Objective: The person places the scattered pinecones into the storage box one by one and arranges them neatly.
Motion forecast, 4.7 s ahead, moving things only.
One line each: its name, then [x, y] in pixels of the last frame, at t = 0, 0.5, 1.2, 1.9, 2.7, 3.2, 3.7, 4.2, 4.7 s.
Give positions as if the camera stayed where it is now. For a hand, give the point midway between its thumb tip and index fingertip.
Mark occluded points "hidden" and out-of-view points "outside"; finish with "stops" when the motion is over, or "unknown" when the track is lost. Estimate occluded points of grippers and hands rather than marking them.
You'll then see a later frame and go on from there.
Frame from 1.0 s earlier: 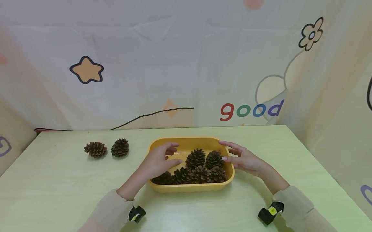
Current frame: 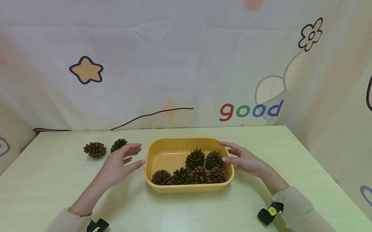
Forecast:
brown pinecone: [95, 150] [95, 150] [95, 150] [95, 150] [95, 151] [94, 151] [91, 153] [94, 157] [101, 159]
left hand: [148, 150] [130, 148] [107, 141] [101, 138] [105, 144] [103, 145] [100, 147] [102, 151] [110, 153]

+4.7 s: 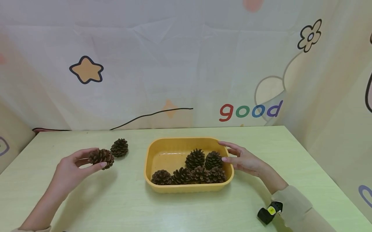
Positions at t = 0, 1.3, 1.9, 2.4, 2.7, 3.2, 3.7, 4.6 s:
brown pinecone: [102, 159] [145, 156] [161, 154] [170, 155] [173, 156] [175, 158] [177, 159] [180, 159]
left hand: [110, 152] [151, 151] [167, 151] [175, 150] [179, 151] [181, 154] [183, 156] [186, 155]

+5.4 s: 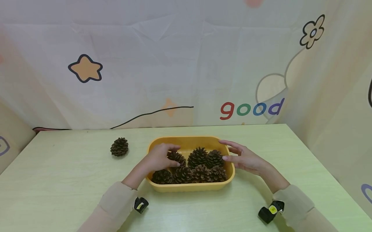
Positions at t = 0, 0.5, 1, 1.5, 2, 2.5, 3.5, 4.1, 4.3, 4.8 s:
left hand: [183, 152] [185, 152] [182, 152] [187, 154] [186, 154] [179, 150] [141, 140] [129, 138] stops

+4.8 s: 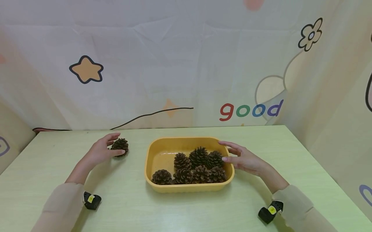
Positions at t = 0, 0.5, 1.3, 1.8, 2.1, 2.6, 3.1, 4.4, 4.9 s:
dark brown pinecone: [120, 148] [120, 148] [121, 150] [124, 149] [126, 150] [136, 149] [150, 149] [163, 157] [164, 158]
left hand: [129, 140] [129, 143] [129, 145] [132, 145] [134, 145] [142, 144] [155, 145] [169, 153] [170, 155]

